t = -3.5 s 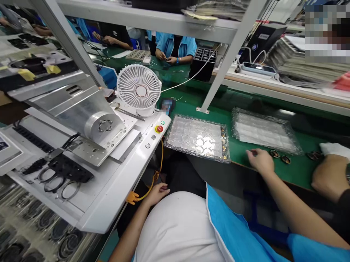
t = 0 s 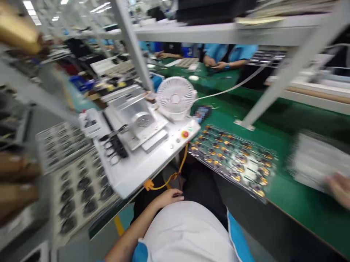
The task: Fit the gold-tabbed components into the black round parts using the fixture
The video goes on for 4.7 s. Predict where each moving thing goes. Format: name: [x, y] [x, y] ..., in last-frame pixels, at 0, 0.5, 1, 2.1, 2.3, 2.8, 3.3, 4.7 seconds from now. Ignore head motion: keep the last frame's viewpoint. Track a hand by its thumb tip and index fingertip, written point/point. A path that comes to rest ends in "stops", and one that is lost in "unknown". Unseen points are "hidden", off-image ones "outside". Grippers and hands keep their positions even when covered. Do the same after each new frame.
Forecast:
black round ring housing: [118, 83] [118, 83] [118, 83] [187, 131] [196, 144] [191, 148] [180, 163] [170, 180]
black round ring housing: hidden hidden [47, 204] [107, 83] [110, 82] [98, 76] stops
left hand: [185, 200]/[185, 195] [73, 204]/[81, 198] [58, 202]/[61, 209] [124, 96]/[125, 89] [130, 108]/[125, 86] [141, 177]/[145, 170] [167, 183]/[169, 173] [170, 186]/[169, 175]

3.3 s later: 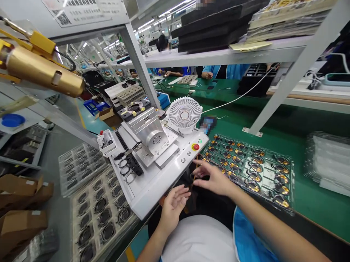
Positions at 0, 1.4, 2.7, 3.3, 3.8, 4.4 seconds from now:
black round ring housing: [195, 177] [187, 197] [176, 201] [175, 205] [188, 210] [190, 212]
round gold-tabbed component: hidden [211, 156] [180, 182] [179, 187] [181, 185] [187, 184]
left hand: [184, 199]/[184, 188] [188, 202]/[185, 190] [172, 208]/[177, 183] [171, 208]/[176, 186] [193, 223]/[182, 188] [196, 224]/[191, 197]
right hand: [195, 180]/[192, 161] [210, 159]/[210, 157] [181, 182]/[183, 186] [177, 144]/[179, 145] [179, 185]/[177, 180] [183, 187]/[186, 185]

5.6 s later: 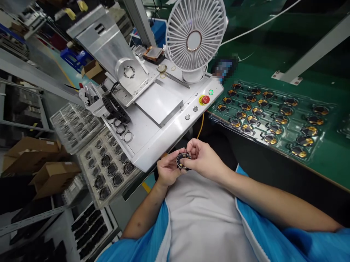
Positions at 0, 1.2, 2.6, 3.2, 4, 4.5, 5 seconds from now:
black round ring housing: [183, 161] [177, 158] [174, 161] [174, 161] hidden hidden hidden
round gold-tabbed component: [184, 159] [177, 157] [174, 161] [174, 161] hidden hidden hidden
left hand: [188, 173]/[177, 152] [182, 165]/[170, 151] [181, 166]/[168, 150] [181, 167]/[169, 151] [194, 165]/[193, 155] [125, 163]/[125, 157] [103, 167]/[107, 171]
right hand: [182, 162]/[188, 152] [169, 160]/[183, 157] [173, 161]/[182, 165] [174, 162]/[182, 167] [325, 146]/[332, 157] unknown

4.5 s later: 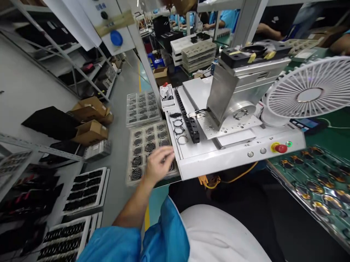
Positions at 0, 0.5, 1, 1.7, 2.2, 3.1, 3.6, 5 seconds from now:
black round ring housing: [254, 49] [254, 49] [248, 47] [319, 145] [271, 158] [237, 192] [231, 193] [227, 195]
black round ring housing: hidden [148, 146] [154, 133] [262, 41] [253, 34] stops
round gold-tabbed component: hidden hidden hidden hidden hidden hidden [280, 161] [232, 176]
left hand: [174, 158]/[175, 153] [150, 149]/[149, 154] [156, 138]/[158, 139] [288, 42]/[258, 58] [256, 104]/[252, 82] [238, 200]/[234, 181] [235, 202]/[231, 185] [230, 208]/[227, 174]

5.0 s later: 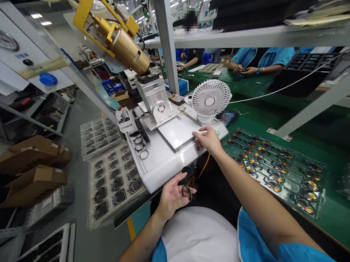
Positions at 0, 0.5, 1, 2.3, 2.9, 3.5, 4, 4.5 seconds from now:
black round ring housing: [186, 192] [201, 200] [198, 198] [190, 189] [187, 186] [180, 179] [183, 184] [186, 181]
round gold-tabbed component: [187, 173] [199, 171] [199, 176] [190, 188] [187, 186] [180, 179] [183, 184] [186, 181]
left hand: [188, 202]/[186, 174] [204, 213]/[201, 180] [200, 208]/[201, 187] [191, 202]/[184, 180] [190, 199]/[182, 178] [183, 186]/[176, 172] [188, 192]/[178, 171] [191, 191]/[181, 170]
right hand: [192, 132]/[199, 132] [196, 173]/[194, 172] [196, 178]/[197, 176] [189, 191]/[195, 183] [184, 187]/[192, 182] [179, 176]/[186, 174] [190, 141]/[198, 146] [186, 180]/[192, 186]

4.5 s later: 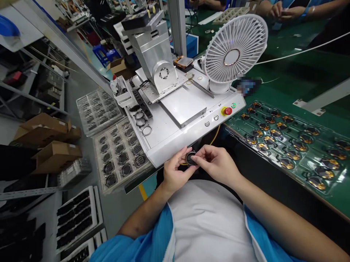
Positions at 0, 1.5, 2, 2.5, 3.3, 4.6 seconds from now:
black round ring housing: [141, 16] [141, 16] [141, 16] [153, 12] [247, 112] [204, 162]
black round ring housing: hidden hidden [114, 163] [114, 125] [160, 36] [144, 15]
left hand: [196, 167]/[187, 146] [130, 158]/[129, 154] [116, 166]/[117, 172] [104, 131]/[108, 134] [177, 39]/[169, 28] [204, 168]/[201, 154]

